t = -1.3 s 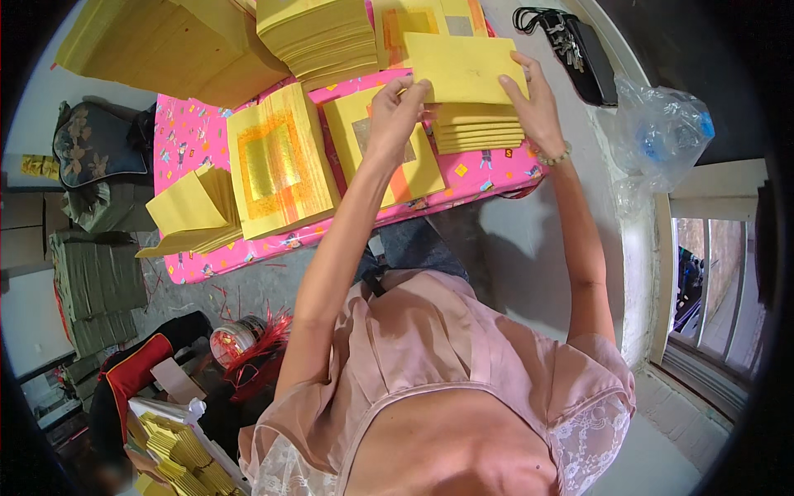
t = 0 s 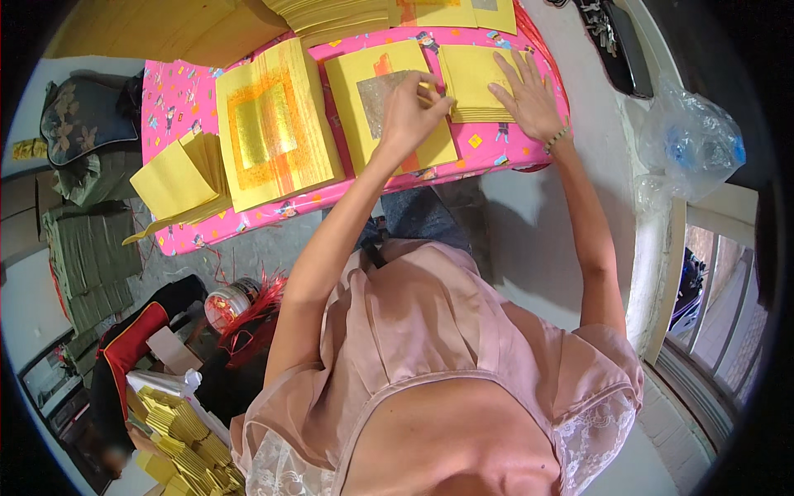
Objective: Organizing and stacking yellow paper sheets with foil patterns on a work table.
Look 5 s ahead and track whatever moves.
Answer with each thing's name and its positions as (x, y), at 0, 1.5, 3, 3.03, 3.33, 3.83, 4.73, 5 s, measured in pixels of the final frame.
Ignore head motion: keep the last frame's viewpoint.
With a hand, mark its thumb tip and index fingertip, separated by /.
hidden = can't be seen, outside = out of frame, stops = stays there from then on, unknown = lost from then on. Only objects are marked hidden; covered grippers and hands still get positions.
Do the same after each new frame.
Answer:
yellow silver-foil paper packet: (380, 105) (388, 104) (381, 74) (381, 73) (383, 73) (381, 73) (374, 72) (386, 72)
left hand: (451, 104)/(436, 95) (400, 167)/(397, 162) (424, 114)/(401, 75) (424, 114)/(401, 76) (423, 113)/(402, 76) (421, 113)/(403, 79) (400, 117)/(382, 84) (407, 120)/(383, 91)

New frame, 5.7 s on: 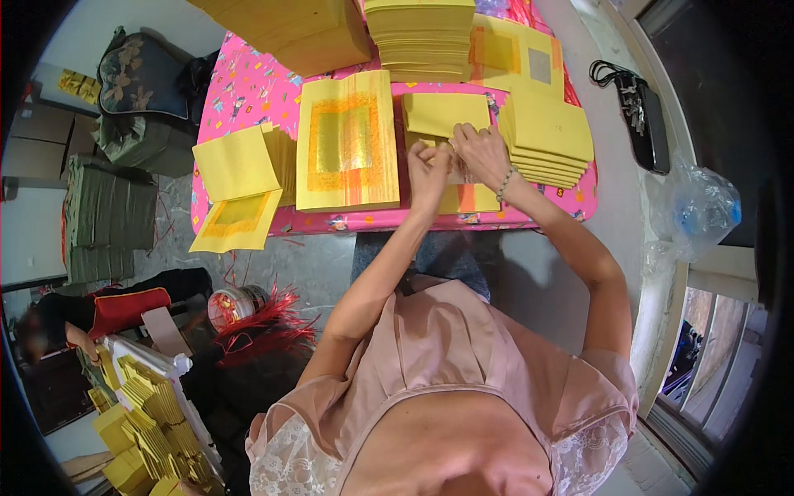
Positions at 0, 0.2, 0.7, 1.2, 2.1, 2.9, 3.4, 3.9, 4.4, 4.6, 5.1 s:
yellow silver-foil paper packet: (447, 115) (441, 111) (528, 88) (537, 135) (543, 137) (550, 123) stops
stack of folded gold-foil yellow papers: (243, 167) (243, 167) (243, 167) (243, 167) (243, 167) (245, 177) (257, 179) (262, 175) (256, 170) (250, 169) (244, 168)
left hand: (444, 142)/(429, 141) (432, 118)/(424, 118) (491, 94)/(492, 95) (511, 141)/(500, 140) (430, 247)/(434, 246) (245, 198)/(236, 201) (267, 179)/(262, 153) (283, 177)/(269, 153) (265, 168)/(245, 149) (256, 156)/(243, 139) (446, 216)/(453, 187)
right hand: (459, 143)/(465, 138) (451, 142)/(461, 138) (557, 108)/(568, 86) (565, 145)/(573, 126) (535, 141)/(540, 116) (273, 168)/(262, 159) (277, 144)/(280, 141) (460, 178)/(457, 168) (473, 212)/(474, 196) (473, 207)/(475, 200) (473, 203)/(474, 197)

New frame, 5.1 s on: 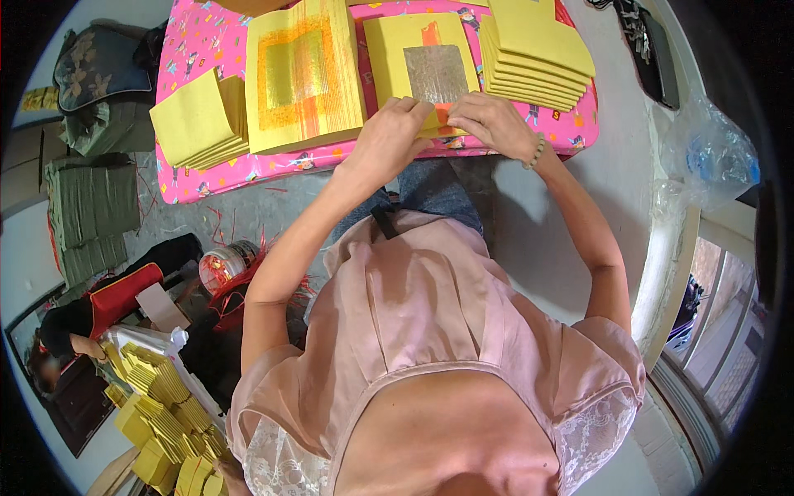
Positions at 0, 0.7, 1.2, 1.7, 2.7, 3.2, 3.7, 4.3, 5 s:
yellow silver-foil paper packet: (428, 73) (422, 52) (420, 35) (420, 38) (419, 36) (417, 36) (416, 33) (404, 26) (536, 34)
left hand: (425, 140)/(431, 107) (422, 118)/(434, 83) (452, 90)/(437, 44) (451, 83)/(433, 44) (442, 82)/(432, 48) (432, 87)/(412, 50) (423, 85)/(406, 47) (402, 21)/(386, 19) (510, 33)/(499, 34)
right hand: (456, 124)/(458, 118) (456, 91)/(455, 79) (430, 13)/(434, 11) (426, 28)/(418, 18) (451, 89)/(445, 62) (444, 92)/(439, 62) (431, 64)/(433, 48) (430, 54)/(435, 49) (574, 50)/(579, 43)

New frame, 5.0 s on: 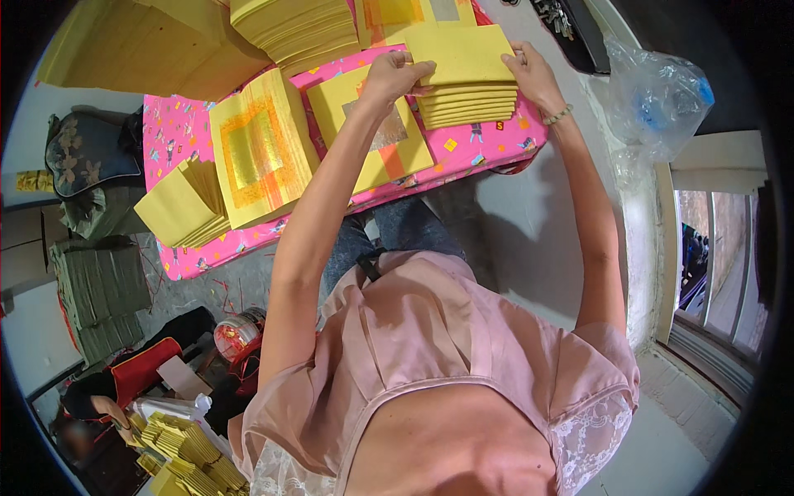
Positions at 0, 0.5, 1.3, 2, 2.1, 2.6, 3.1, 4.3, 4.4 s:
yellow silver-foil paper packet: (459, 55) (458, 70) (466, 67) (460, 65) (461, 64) (469, 70) (477, 69) hidden hidden
stack of folded silver-foil yellow papers: (466, 99) (466, 99) (466, 99) (456, 81) (457, 80) (470, 83) (475, 84) (451, 74) (447, 77)
stack of folded gold-foil yellow papers: (181, 206) (181, 206) (181, 206) (193, 199) (195, 198) (205, 198) (207, 193) (381, 49) (381, 53)
left hand: (433, 63)/(426, 67) (436, 83)/(425, 83) (442, 87)/(425, 85) (186, 236)/(204, 244) (189, 221)/(212, 234) (204, 205)/(205, 207) (203, 204)/(207, 201) (346, 50)/(366, 49) (347, 53)/(365, 52)
right hand: (501, 56)/(506, 47) (496, 71)/(505, 57) (471, 101)/(474, 74) (464, 92)/(468, 78) (466, 90)/(470, 79) (460, 87)/(526, 97) (468, 80)/(478, 84) (436, 70)/(446, 57) (432, 73)/(440, 59)

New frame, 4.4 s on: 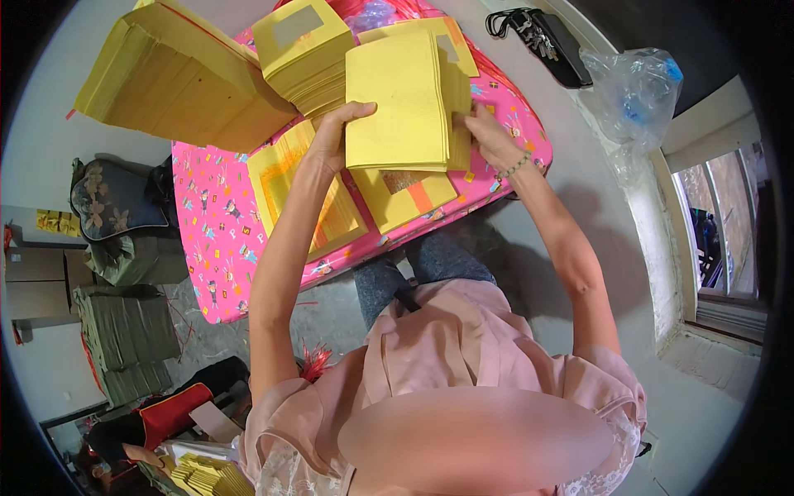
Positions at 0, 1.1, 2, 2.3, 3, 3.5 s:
stack of folded silver-foil yellow papers: (457, 117) (414, 176) (428, 149) (428, 161) stops
stack of folded gold-foil yellow papers: (397, 102) (403, 127) (387, 111) (391, 113) stops
left hand: (372, 104)/(384, 102) (393, 122)/(399, 124) (341, 162)/(361, 139) (347, 162)/(363, 143) (431, 190)/(370, 161) (416, 187)/(378, 164)
right hand: (443, 115)/(447, 101) (446, 119)/(420, 125) (412, 79)/(403, 91) (410, 82)/(401, 95) (414, 92)/(400, 92) (415, 102)/(404, 89)

